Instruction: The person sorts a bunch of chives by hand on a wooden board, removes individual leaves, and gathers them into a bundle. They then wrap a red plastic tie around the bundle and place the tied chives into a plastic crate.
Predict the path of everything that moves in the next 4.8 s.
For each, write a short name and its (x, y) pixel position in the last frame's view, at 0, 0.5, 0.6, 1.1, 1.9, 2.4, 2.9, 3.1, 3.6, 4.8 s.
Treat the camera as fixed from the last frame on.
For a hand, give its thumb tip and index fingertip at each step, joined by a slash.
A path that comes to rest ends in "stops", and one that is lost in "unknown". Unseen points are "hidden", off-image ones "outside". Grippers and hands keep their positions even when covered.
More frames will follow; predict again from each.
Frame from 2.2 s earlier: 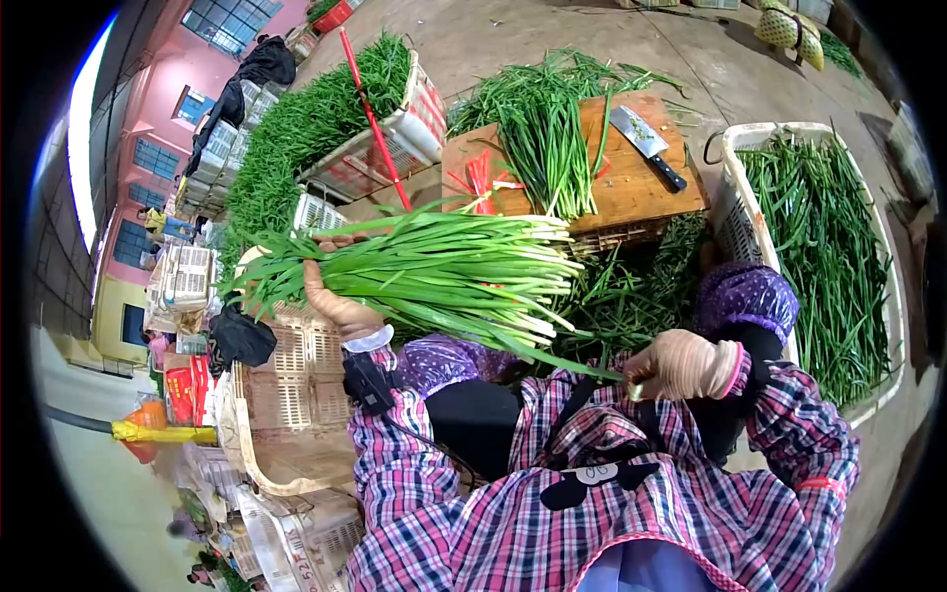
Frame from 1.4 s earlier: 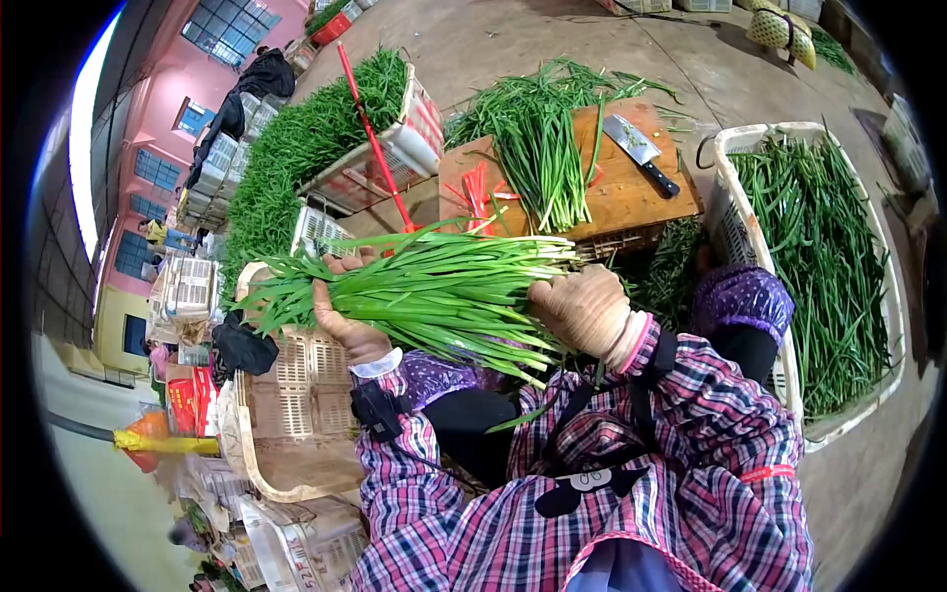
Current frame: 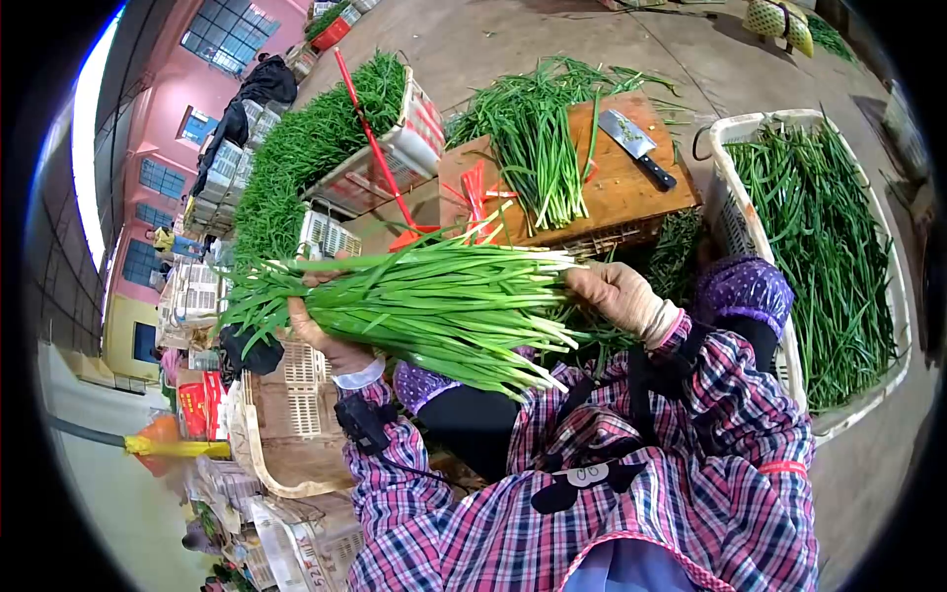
left hand: (293, 290)/(299, 263) (303, 280)/(323, 271) (303, 277)/(324, 268) (290, 286)/(302, 260) (293, 290)/(298, 264) (295, 285)/(302, 255) (297, 279)/(305, 251) (298, 280)/(307, 251) (304, 275)/(317, 250) (321, 270)/(336, 248)
right hand: (567, 278)/(559, 282) (565, 264)/(546, 265) (570, 256)/(549, 260) (600, 299)/(586, 304) (537, 326)/(530, 300) (543, 323)/(545, 327) (534, 337)/(544, 339) (540, 319)/(545, 321) (532, 345)/(535, 328) (562, 282)/(576, 266)

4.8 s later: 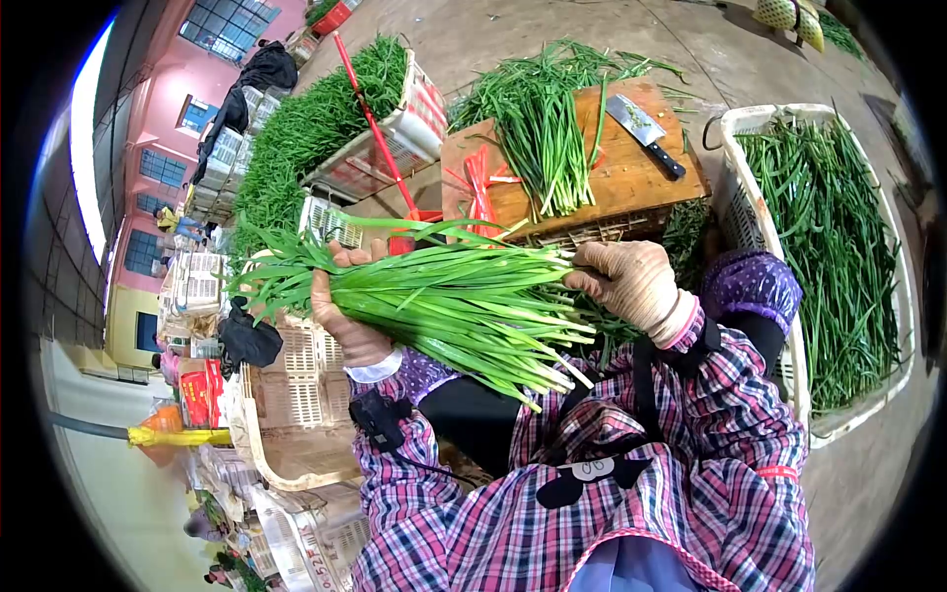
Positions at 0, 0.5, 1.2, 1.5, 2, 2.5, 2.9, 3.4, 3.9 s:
bunch of green chives: (429, 300) (428, 301) (420, 304) (419, 307) (426, 311) (425, 307) (408, 302) (404, 302) (457, 288)
left hand: (320, 263)/(335, 240) (318, 265)/(336, 245) (321, 265)/(338, 244) (325, 265)/(341, 250) (331, 268)/(349, 255) (334, 266)/(347, 248) (337, 270)/(350, 250) (369, 269)/(381, 258) (429, 268)/(449, 255)
right hand: (571, 277)/(586, 261) (578, 291)/(569, 278) (558, 330)/(554, 315) (562, 328)/(564, 319) (570, 323)/(573, 317) (553, 331)/(555, 314) (583, 308)/(580, 294) (587, 306)/(589, 294) (602, 272)/(596, 257)

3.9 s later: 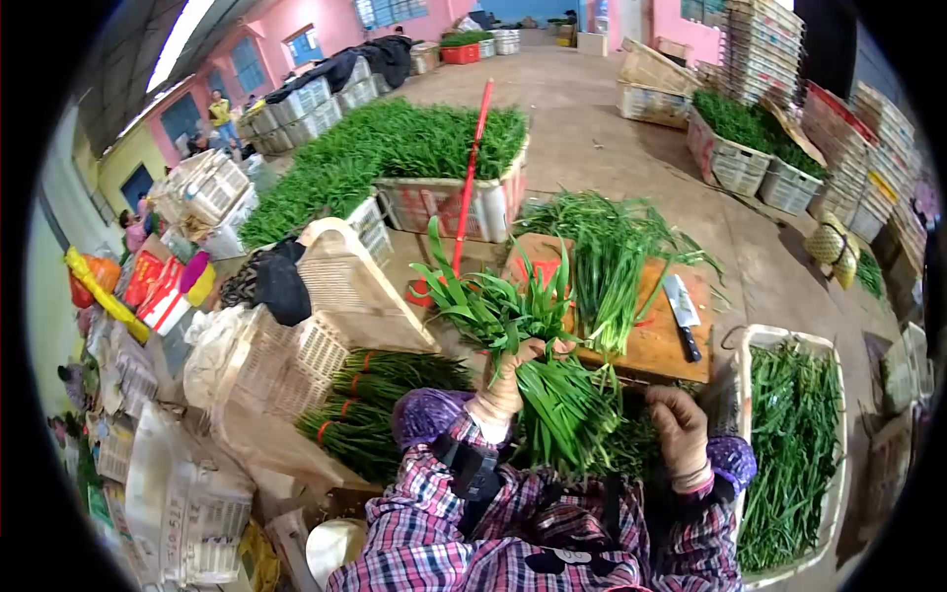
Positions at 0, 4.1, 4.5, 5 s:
bunch of green chives: (545, 370) (624, 342) (656, 324) (638, 338)
left hand: (531, 343)/(551, 342) (623, 314)/(620, 290) (674, 338)/(656, 292) (633, 334)/(637, 308)
right hand: (657, 405)/(655, 394) (619, 379)/(666, 323) (639, 325)/(643, 309) (621, 369)/(612, 333)

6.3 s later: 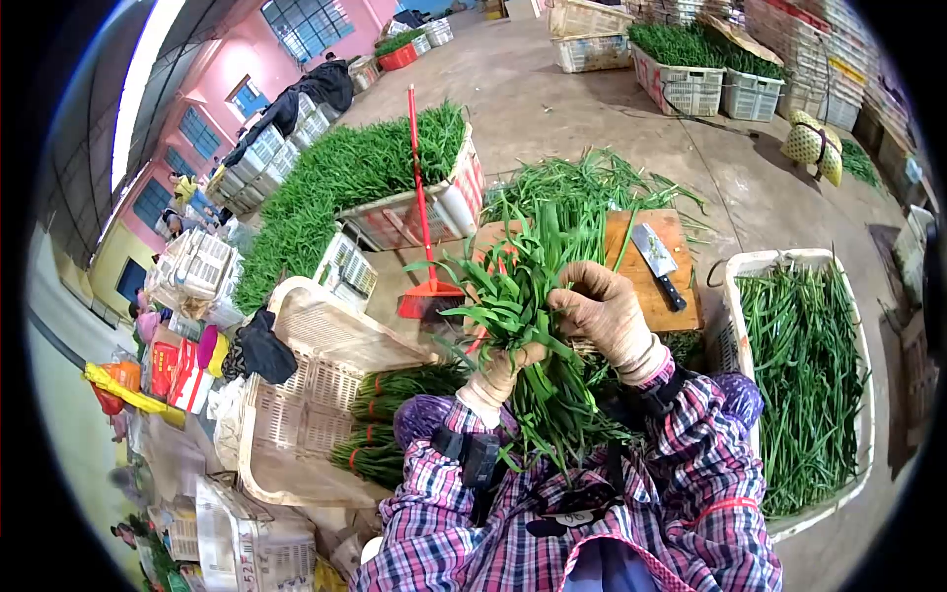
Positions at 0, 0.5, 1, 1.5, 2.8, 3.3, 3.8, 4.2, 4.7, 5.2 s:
bunch of green chives: (536, 348) (537, 354) (547, 370) (510, 374) (509, 349) (530, 351) (499, 347) (489, 351) (489, 354) (479, 350)
left hand: (517, 335)/(525, 310) (510, 341)/(514, 329) (532, 355)/(548, 344) (490, 350)/(515, 345) (500, 318)/(509, 309) (513, 324)/(525, 310) (481, 299)/(493, 297) (430, 289)/(450, 289) (406, 303)/(424, 299) (390, 312)/(408, 307)
right hand: (556, 292)/(556, 287) (551, 292)/(555, 303) (540, 127)/(539, 133) (550, 23)/(548, 18) (584, 327)/(576, 314) (539, 316)/(531, 289) (558, 303)/(552, 280) (573, 372)/(571, 319) (621, 348)/(619, 326) (593, 363)/(586, 349)

